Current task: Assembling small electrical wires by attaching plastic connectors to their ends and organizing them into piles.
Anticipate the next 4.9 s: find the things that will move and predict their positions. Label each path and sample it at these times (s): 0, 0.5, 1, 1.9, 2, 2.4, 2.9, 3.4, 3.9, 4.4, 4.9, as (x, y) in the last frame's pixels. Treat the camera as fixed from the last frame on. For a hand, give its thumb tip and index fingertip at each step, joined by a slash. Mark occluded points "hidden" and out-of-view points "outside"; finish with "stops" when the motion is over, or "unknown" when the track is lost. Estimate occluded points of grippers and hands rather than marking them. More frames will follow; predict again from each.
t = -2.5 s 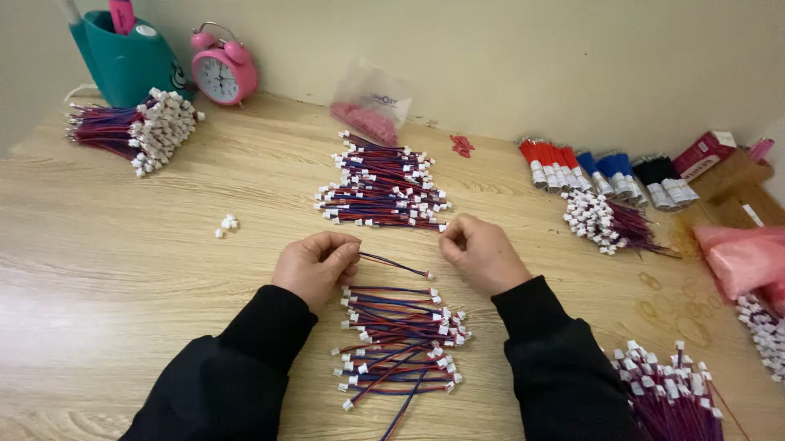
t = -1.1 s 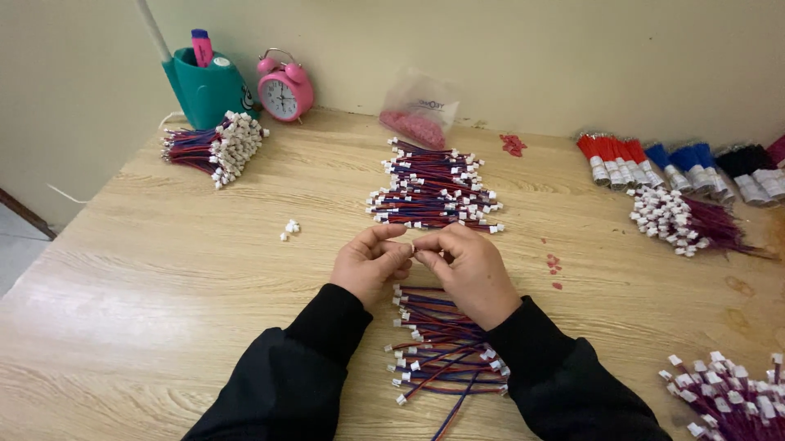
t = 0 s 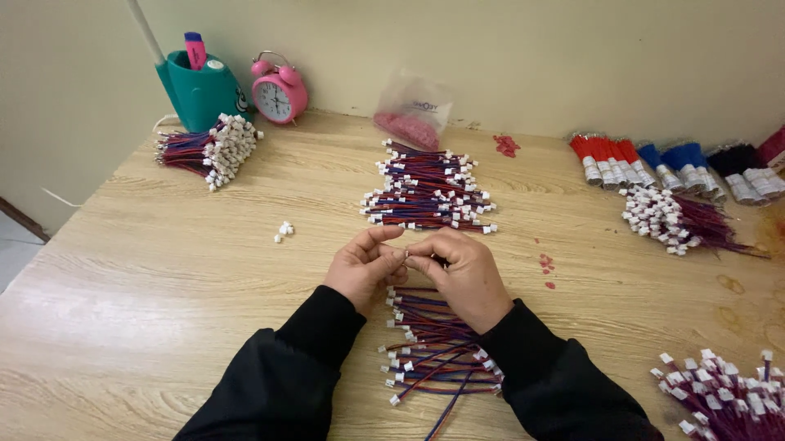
red and blue wire with white connectors: (423, 257) (424, 259) (428, 267) (432, 286) stops
red and blue wire with white connectors: hidden hidden hidden (427, 235) (426, 235) (424, 241) (434, 260) stops
left hand: (403, 251)/(399, 232) (403, 254)/(399, 231) (411, 263)/(410, 234) (397, 256)/(397, 232) (394, 254)/(396, 232) (374, 251)/(377, 225) (402, 255)/(402, 247) stops
right hand: (408, 253)/(403, 250) (417, 259)/(409, 253) (416, 269)/(409, 266) (487, 248)/(486, 240) (488, 248)/(487, 238) (452, 252)/(455, 245) (488, 248)/(486, 248) (552, 241)/(554, 241) (536, 236)/(537, 243) (546, 230)/(547, 227) (537, 232)/(542, 238)

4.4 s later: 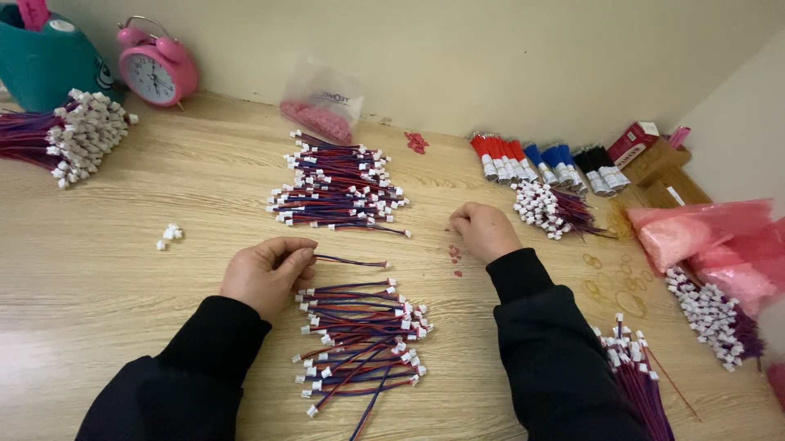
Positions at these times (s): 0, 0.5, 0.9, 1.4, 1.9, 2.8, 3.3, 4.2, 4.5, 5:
red and blue wire with white connectors: (347, 261) (347, 261) (348, 261) (327, 250) (337, 250) (317, 248) (331, 250) (335, 255) stops
left hand: (311, 252)/(314, 245) (313, 253)/(313, 243) (315, 251)/(318, 247) (303, 242)/(303, 235) (304, 238)/(307, 233) (307, 244)/(307, 236) (323, 248)/(313, 228) (318, 253)/(311, 228) (319, 256)/(314, 228) (321, 257)/(318, 230)
right hand: (454, 222)/(455, 219) (446, 224)/(451, 230) (389, 217)/(388, 221) (324, 297)/(315, 286) (275, 363)/(295, 354) (328, 262)/(323, 243) (321, 257)/(312, 247) (325, 260)/(319, 253) (325, 262)/(316, 256) (321, 265)/(317, 258)

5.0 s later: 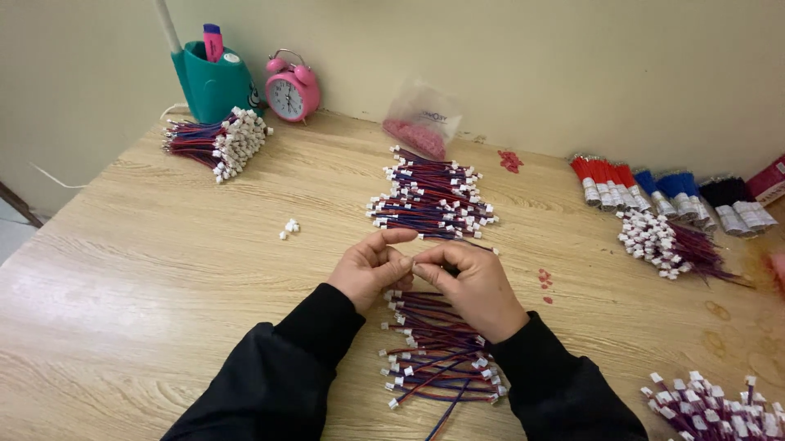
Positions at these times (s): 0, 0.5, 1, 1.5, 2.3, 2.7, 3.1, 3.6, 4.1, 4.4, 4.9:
red and blue wire with white connectors: (461, 240) (461, 240) (461, 240) (461, 240) (449, 281) (448, 293) (438, 289) (436, 287) (439, 288) (434, 280) (406, 271)
bunch of red and blue wires with white connectors: (440, 347) (440, 347) (444, 343) (393, 347) (154, 286) stops
left hand: (412, 261)/(411, 236) (417, 263)/(419, 237) (457, 337)/(441, 286) (370, 345)/(386, 327) (268, 315)/(285, 255) (420, 296)/(423, 287) (409, 287)/(412, 281) (402, 285)/(410, 278) (406, 288)/(413, 282) (405, 283)/(407, 276) (395, 272)/(399, 263)
right hand: (415, 268)/(412, 261) (423, 269)/(415, 258) (471, 316)/(464, 291) (489, 298)/(485, 281) (480, 287)/(476, 284) (484, 297)/(473, 291) (560, 292)/(540, 273) (530, 274)/(533, 275) (509, 288)/(515, 295) (508, 271)/(511, 269) (416, 272)/(412, 259)

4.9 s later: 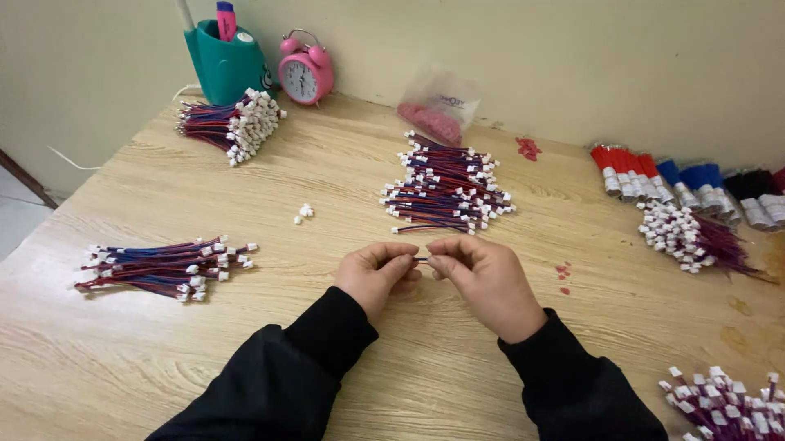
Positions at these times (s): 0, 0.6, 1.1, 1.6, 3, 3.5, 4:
red and blue wire with white connectors: (421, 258) (431, 268) (433, 271) (433, 269) (430, 288) (441, 331) (441, 331)
red and blue wire with white connectors: (433, 225) (433, 225) (433, 225) (433, 225) (433, 225) (430, 229) (434, 261)
left hand: (410, 259)/(413, 250) (416, 266)/(413, 244) (418, 270)/(416, 246) (415, 268)/(415, 243) (405, 268)/(413, 253) (397, 235)/(393, 228) (395, 259)/(395, 248)
right hand: (434, 259)/(429, 247) (418, 267)/(418, 259) (419, 270)/(418, 267) (423, 269)/(417, 262) (419, 290)/(424, 292) (605, 265)/(591, 254) (575, 259)/(558, 247)

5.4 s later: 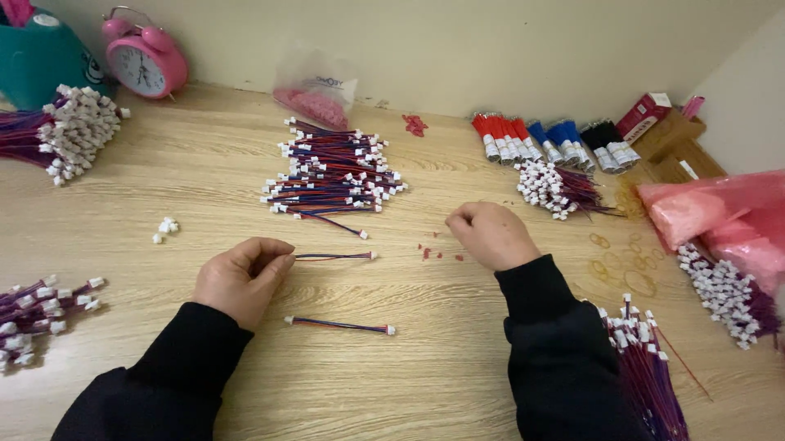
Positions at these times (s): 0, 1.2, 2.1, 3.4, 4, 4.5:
red and blue wire with white connectors: (331, 256) (330, 251) (310, 251) (321, 255) stops
left hand: (286, 258)/(289, 250) (295, 256)/(294, 244) (300, 250)/(301, 241) (302, 255)/(296, 240) (301, 252)/(293, 232) (310, 260)/(304, 235)
right hand: (453, 219)/(452, 222) (393, 230)/(392, 225) (322, 246)/(320, 238) (303, 261)/(297, 253) (301, 263)/(296, 254) (312, 269)/(308, 258)

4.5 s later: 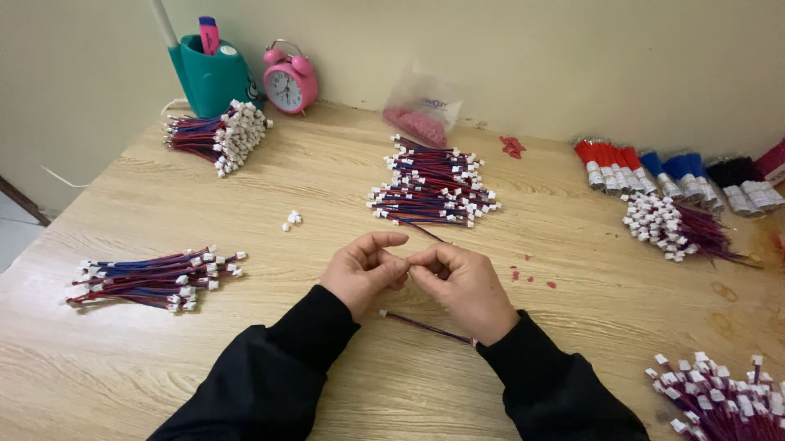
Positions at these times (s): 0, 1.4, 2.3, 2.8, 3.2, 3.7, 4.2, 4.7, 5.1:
red and blue wire with white connectors: (422, 263) (420, 312) stops
red and blue wire with white connectors: (423, 232) (427, 271) (416, 257) (412, 254) (418, 256) (421, 260) (421, 263) (413, 284) (423, 319)
left hand: (407, 265)/(403, 241) (388, 253)/(389, 246) (395, 254)/(393, 244) (396, 253)/(396, 242) (400, 255)/(396, 236) (401, 260)/(399, 239) (402, 262)/(401, 236) (391, 245)/(393, 236) (402, 233)/(400, 227)
right hand: (412, 272)/(409, 262) (520, 266)/(521, 264) (433, 250)/(437, 231) (413, 258)/(410, 247) (404, 257)/(403, 254) (405, 261)/(404, 255) (412, 265)/(407, 258) (406, 283)/(407, 271) (543, 254)/(545, 251)

